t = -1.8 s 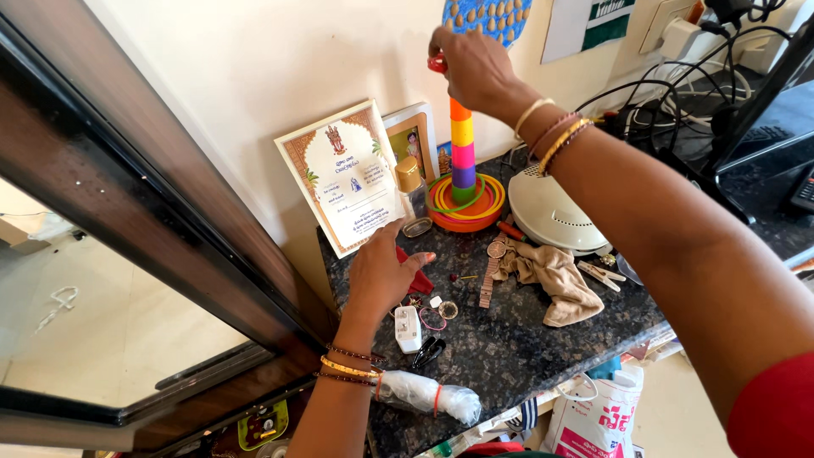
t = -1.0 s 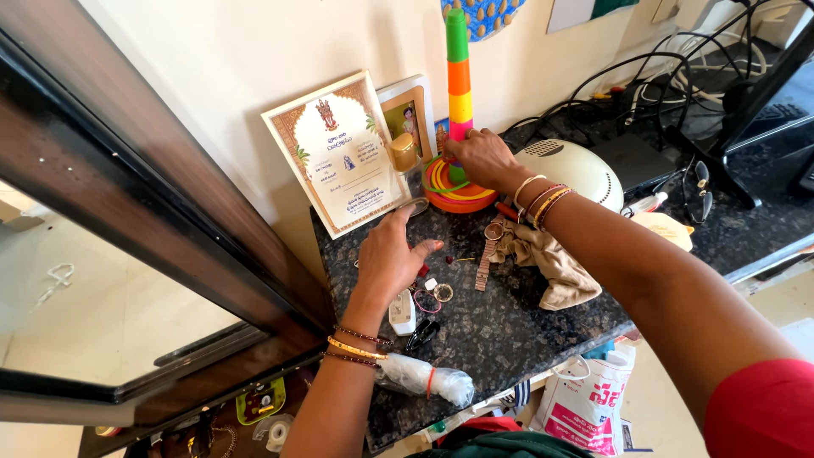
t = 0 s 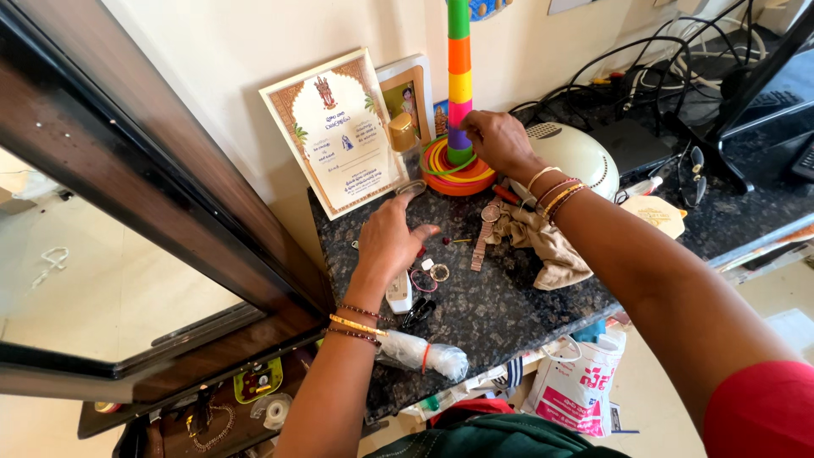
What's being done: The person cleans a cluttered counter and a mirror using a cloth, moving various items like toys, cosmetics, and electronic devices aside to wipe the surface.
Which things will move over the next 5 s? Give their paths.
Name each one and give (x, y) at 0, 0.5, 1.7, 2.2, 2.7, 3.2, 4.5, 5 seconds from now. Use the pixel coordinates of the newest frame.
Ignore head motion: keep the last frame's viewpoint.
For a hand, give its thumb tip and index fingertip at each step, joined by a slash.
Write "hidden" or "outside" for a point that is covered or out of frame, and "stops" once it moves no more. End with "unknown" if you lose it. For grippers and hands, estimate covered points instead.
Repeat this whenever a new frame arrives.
dark red pouch: hidden (400, 233) (456, 251) stops
white charger plug: (399, 293) (399, 293) (399, 293) (398, 285) (398, 279) (402, 276) (402, 278) (404, 262)
small white trinket: (427, 265) (427, 265) (427, 265) (427, 265) (427, 265) (427, 265) (440, 240) hidden
left hand: (437, 230)/(411, 193) (373, 217)/(364, 201) (395, 242)/(373, 233) (421, 282)/(395, 257) (415, 293)/(393, 255) (414, 292)/(394, 253) (396, 285)/(393, 255) (406, 270)/(391, 237)
right hand: (468, 132)/(464, 127) (408, 232)/(406, 213) (450, 241)/(437, 239) (434, 270)/(425, 256) (452, 226)/(442, 225) (475, 235)/(466, 230) (445, 232)/(442, 227) (471, 191)/(465, 176)

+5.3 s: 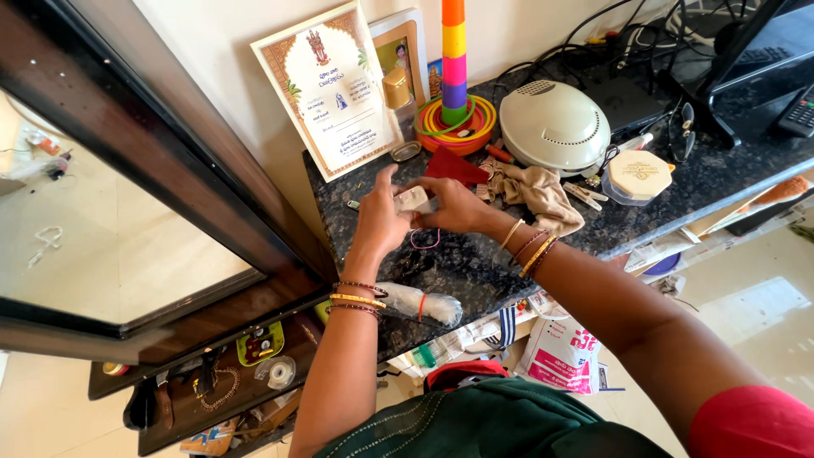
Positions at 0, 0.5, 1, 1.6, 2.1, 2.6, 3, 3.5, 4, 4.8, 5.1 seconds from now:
white charger plug: (412, 200) (432, 171) stops
metal nail clipper: (354, 205) (354, 205) (366, 208) (365, 208) (373, 215) (376, 211) (387, 201) (403, 208) (429, 211) stops
black hair clip: (418, 266) (418, 266) (418, 266) (418, 266) (418, 266) (418, 266) (418, 266) (416, 256) (466, 150) (476, 112) hidden
brown beaded bracelet: hidden hidden (386, 224) (424, 184) hidden hidden hidden hidden hidden hidden hidden
left hand: (416, 215)/(393, 169) (413, 203)/(415, 224) (353, 214)/(355, 205) (355, 219)/(354, 197) (371, 222)/(361, 204) (372, 229)/(368, 198) (370, 207)/(373, 204) (384, 215)/(385, 209) (403, 208)/(403, 201) (455, 124)/(462, 125) (455, 100)/(460, 102)
right hand: (419, 227)/(406, 191) (425, 178)/(440, 159) (426, 175)/(436, 136) (421, 193)/(414, 172) (422, 195)/(422, 192) (412, 221)/(411, 213) (412, 262)/(401, 249) (438, 261)/(431, 248) (468, 149)/(466, 152) (485, 105)/(496, 90) (465, 109)/(454, 116)

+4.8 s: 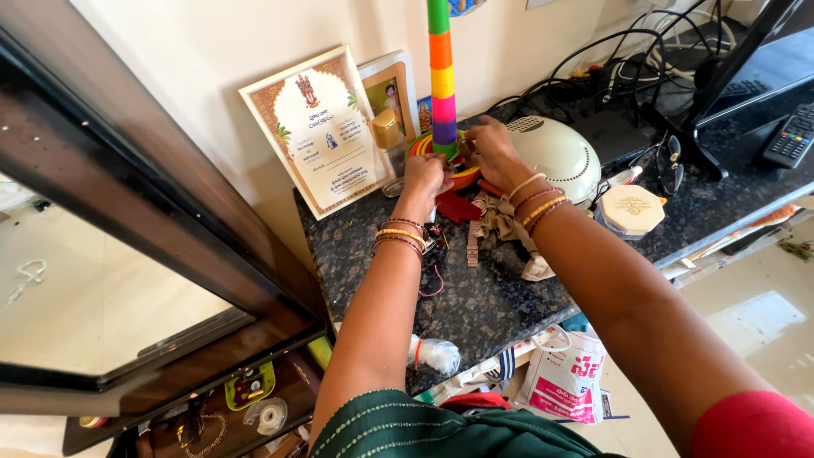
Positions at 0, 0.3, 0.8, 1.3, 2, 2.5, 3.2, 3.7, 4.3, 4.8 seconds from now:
metal nail clipper: (420, 243) (420, 243) (420, 243) (420, 243) (420, 243) (418, 243) (443, 234) (458, 161) hidden hidden
left hand: (443, 155)/(450, 156) (442, 133)/(447, 135) (445, 149)/(438, 140) (458, 122)/(466, 145) (415, 145)/(404, 143) (406, 236)/(394, 229) (413, 249)/(389, 241) (429, 258)/(393, 250) (426, 250)/(392, 245) (422, 244)/(390, 241)
right hand: (472, 136)/(482, 121) (453, 142)/(442, 149) (494, 267)/(485, 275) (504, 257)/(499, 252) (470, 235)/(476, 212) (441, 245)/(432, 236) (454, 239)/(452, 228) (467, 174)/(466, 163) (437, 171)/(436, 166) (426, 205)/(419, 185)

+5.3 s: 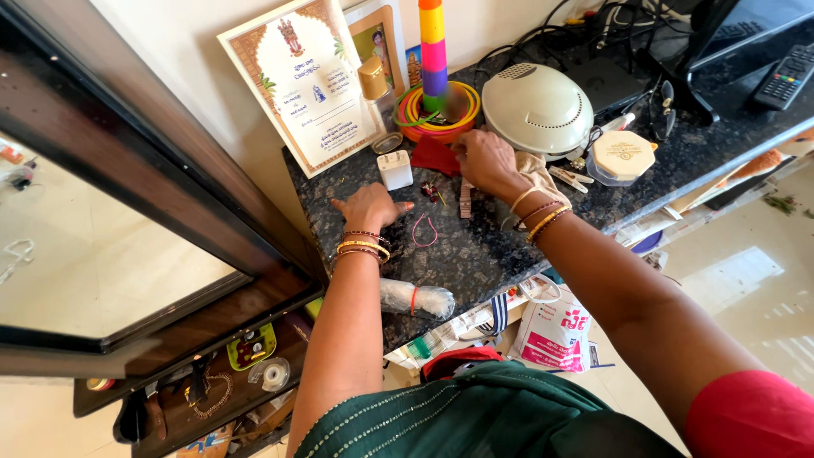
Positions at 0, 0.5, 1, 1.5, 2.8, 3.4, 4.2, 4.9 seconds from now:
dark red pouch: (435, 155) (435, 155) (435, 155) (435, 155) (435, 155) (435, 155) (443, 185) (437, 190)
rose gold wristwatch: (466, 197) (466, 197) (474, 195) (464, 143) (440, 116) (424, 111) (442, 115) (442, 115)
left hand: (414, 207)/(382, 203) (414, 208)/(379, 201) (414, 207)/(382, 208) (453, 145)/(439, 125) (425, 151)/(419, 151) (416, 170)/(407, 168) (416, 172)/(408, 170) (425, 208)/(408, 208)
right hand: (456, 151)/(453, 146) (462, 160)/(478, 144) (465, 175)/(473, 168) (467, 136)/(465, 137) (451, 121)/(450, 117) (436, 108)/(440, 108) (440, 189)/(439, 176) (475, 182)/(473, 180)

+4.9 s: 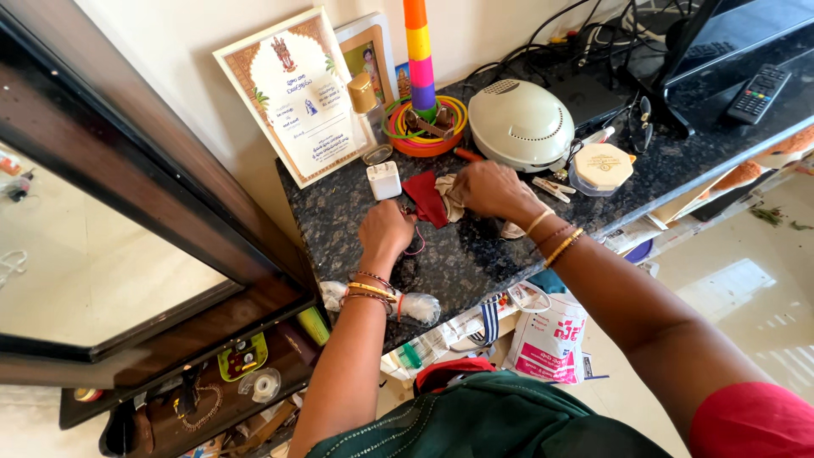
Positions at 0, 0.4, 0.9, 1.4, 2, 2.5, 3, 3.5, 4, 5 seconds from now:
beige cloth: (458, 200) (458, 200) (458, 200) (458, 200) (472, 229) (464, 207) (412, 193) (490, 234) (518, 230) (537, 242)
plastic-wrapped roll with red band: (399, 304) (399, 304) (399, 304) (399, 304) (399, 304) (399, 304) (399, 304) (399, 304) (397, 303) (417, 243)
small red-handled tool: (467, 155) (466, 155) (461, 100) hidden hidden hidden hidden hidden hidden hidden
left hand: (415, 217)/(399, 216) (419, 223)/(398, 229) (417, 226)/(400, 228) (416, 226)/(400, 229) (417, 221)/(399, 219) (412, 231)/(396, 228) (404, 230)/(402, 227) (409, 229)/(400, 224) (392, 313)/(374, 270) (388, 272)/(373, 237)
right hand: (464, 192)/(462, 190) (470, 175)/(472, 171) (457, 99)/(467, 98) (450, 100)/(455, 96) (497, 212)/(482, 202) (467, 190)/(466, 167) (430, 175)/(438, 165) (496, 190)/(469, 189) (496, 202)/(478, 186) (498, 201)/(480, 186)

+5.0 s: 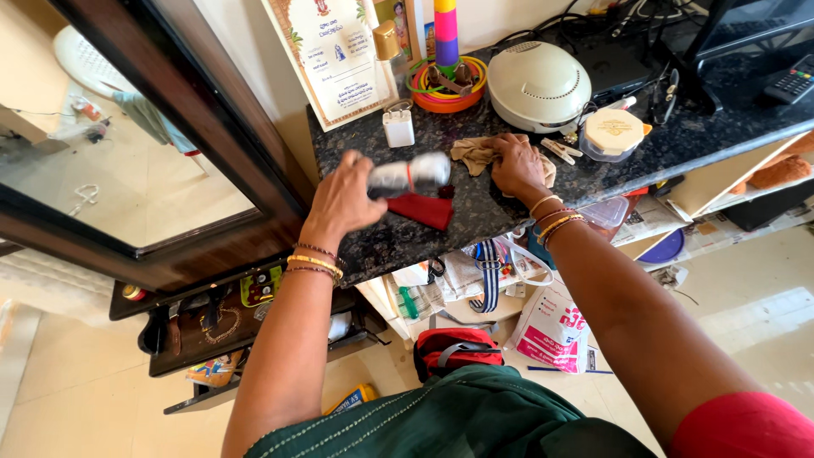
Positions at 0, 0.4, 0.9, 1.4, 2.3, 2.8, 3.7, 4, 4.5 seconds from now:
beige cloth: (493, 156) (496, 158) (479, 186) (493, 198) (462, 183) (425, 160) (453, 294) (463, 234) (438, 280)
plastic-wrapped roll with red band: (404, 174) (429, 131) (472, 124) (476, 129) (488, 132) stops
left hand: (379, 206)/(370, 173) (415, 166)/(395, 149) (462, 144)/(443, 142) (488, 144)/(462, 137) (375, 162)/(362, 168) (356, 193)/(345, 191) (373, 211)/(348, 204) (375, 219)/(350, 196) (375, 222)/(349, 196)
right hand: (498, 161)/(484, 145) (497, 160)/(493, 140) (467, 190)/(459, 176) (461, 209)/(460, 198) (463, 178)/(457, 164) (434, 154)/(430, 136) (454, 273)/(447, 276) (481, 208)/(458, 194) (446, 260)/(446, 267)

